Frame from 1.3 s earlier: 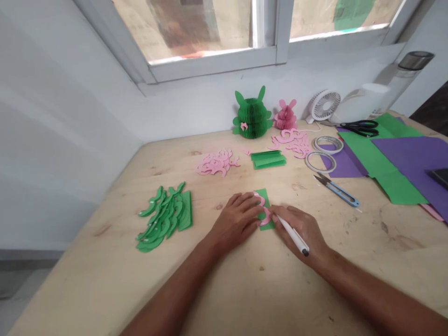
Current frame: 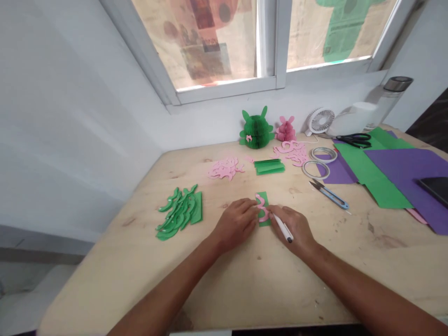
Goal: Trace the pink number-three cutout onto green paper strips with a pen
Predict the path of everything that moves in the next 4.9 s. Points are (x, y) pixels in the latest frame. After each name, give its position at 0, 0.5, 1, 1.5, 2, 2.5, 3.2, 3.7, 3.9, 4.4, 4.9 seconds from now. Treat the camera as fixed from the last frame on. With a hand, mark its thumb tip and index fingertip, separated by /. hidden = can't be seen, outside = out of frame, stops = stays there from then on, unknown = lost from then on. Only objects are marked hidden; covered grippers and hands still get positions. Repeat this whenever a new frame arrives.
white pen: (283, 228) (285, 227) (286, 227) (286, 227) (295, 220) (280, 189) (275, 192) stops
right hand: (272, 217)/(265, 213) (271, 215)/(264, 212) (270, 214)/(263, 211) (269, 214)/(262, 210) (272, 210)/(269, 206) (262, 192)/(266, 195) (258, 196)/(261, 200) (257, 195)/(260, 199) (256, 195)/(259, 199) (257, 196)/(260, 199) (260, 195)/(262, 198)

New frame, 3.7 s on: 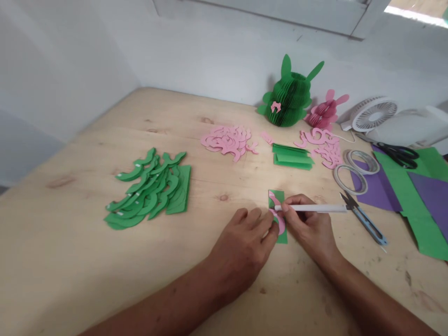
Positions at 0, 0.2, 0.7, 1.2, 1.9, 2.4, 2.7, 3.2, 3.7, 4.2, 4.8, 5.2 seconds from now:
left hand: (270, 237)/(279, 226) (271, 237)/(279, 226) (270, 237)/(278, 226) (271, 238)/(280, 226) (271, 237)/(279, 226) (270, 237)/(279, 226) (270, 237)/(279, 226) (270, 238)/(279, 227) (270, 238)/(279, 227) (276, 241)/(279, 223) stops

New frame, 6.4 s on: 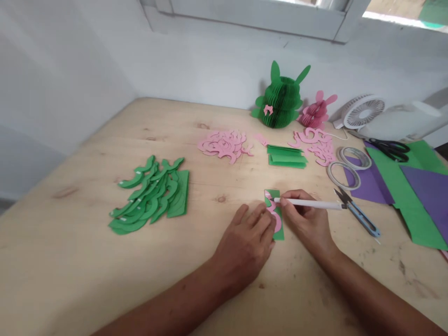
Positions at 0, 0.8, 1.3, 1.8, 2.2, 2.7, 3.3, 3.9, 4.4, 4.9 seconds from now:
white pen: (309, 203) (302, 207) (300, 208) (302, 208) (303, 208) (307, 213) (301, 214) (296, 212) stops
left hand: (275, 238)/(278, 220) (275, 238)/(278, 219) (276, 238)/(280, 219) (275, 238)/(279, 219) (274, 238)/(278, 219) (275, 238)/(278, 219) (275, 240)/(279, 223) (276, 242)/(283, 224) (260, 219)/(273, 208) (256, 218)/(270, 213)
right hand: (281, 201)/(281, 201) (276, 203)/(274, 201) (275, 203)/(272, 201) (276, 204)/(274, 202) (277, 203)/(274, 200) (282, 201)/(275, 194) (281, 202)/(273, 198) stops

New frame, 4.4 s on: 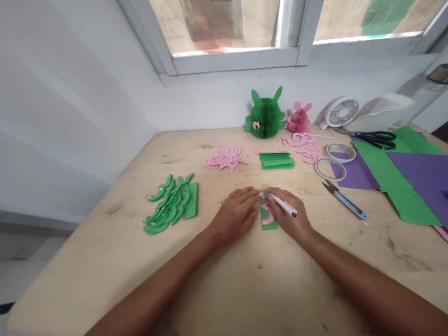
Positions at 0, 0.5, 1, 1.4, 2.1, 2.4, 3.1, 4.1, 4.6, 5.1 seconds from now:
white pen: (283, 204) (284, 206) (284, 206) (284, 206) (285, 205) (285, 206) (285, 206) (286, 205) (287, 195) (283, 197)
left hand: (253, 212)/(263, 202) (251, 212)/(263, 207) (248, 215)/(262, 209) (246, 218)/(263, 209) (246, 218)/(263, 209) (247, 219)/(263, 209) (248, 217)/(257, 207) (252, 220)/(263, 207) stops

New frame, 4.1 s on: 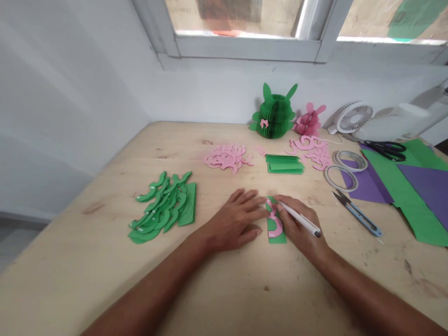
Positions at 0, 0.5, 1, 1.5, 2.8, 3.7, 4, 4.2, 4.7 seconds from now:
white pen: (299, 217) (301, 206) (297, 208) (296, 209) (298, 210) (300, 211) (302, 210) (302, 210) (299, 211)
right hand: (278, 208)/(271, 201) (276, 205)/(277, 205) (273, 207)/(273, 206) stops

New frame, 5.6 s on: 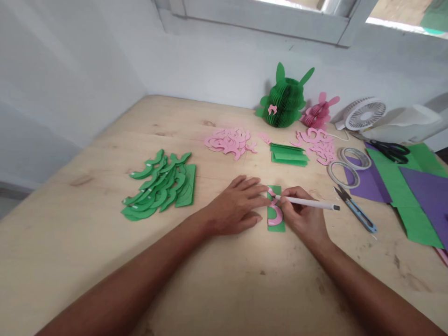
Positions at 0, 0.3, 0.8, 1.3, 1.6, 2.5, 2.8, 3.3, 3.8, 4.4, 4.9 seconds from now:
white pen: (307, 203) (308, 202) (309, 202) (310, 203) (314, 203) (303, 215) stops

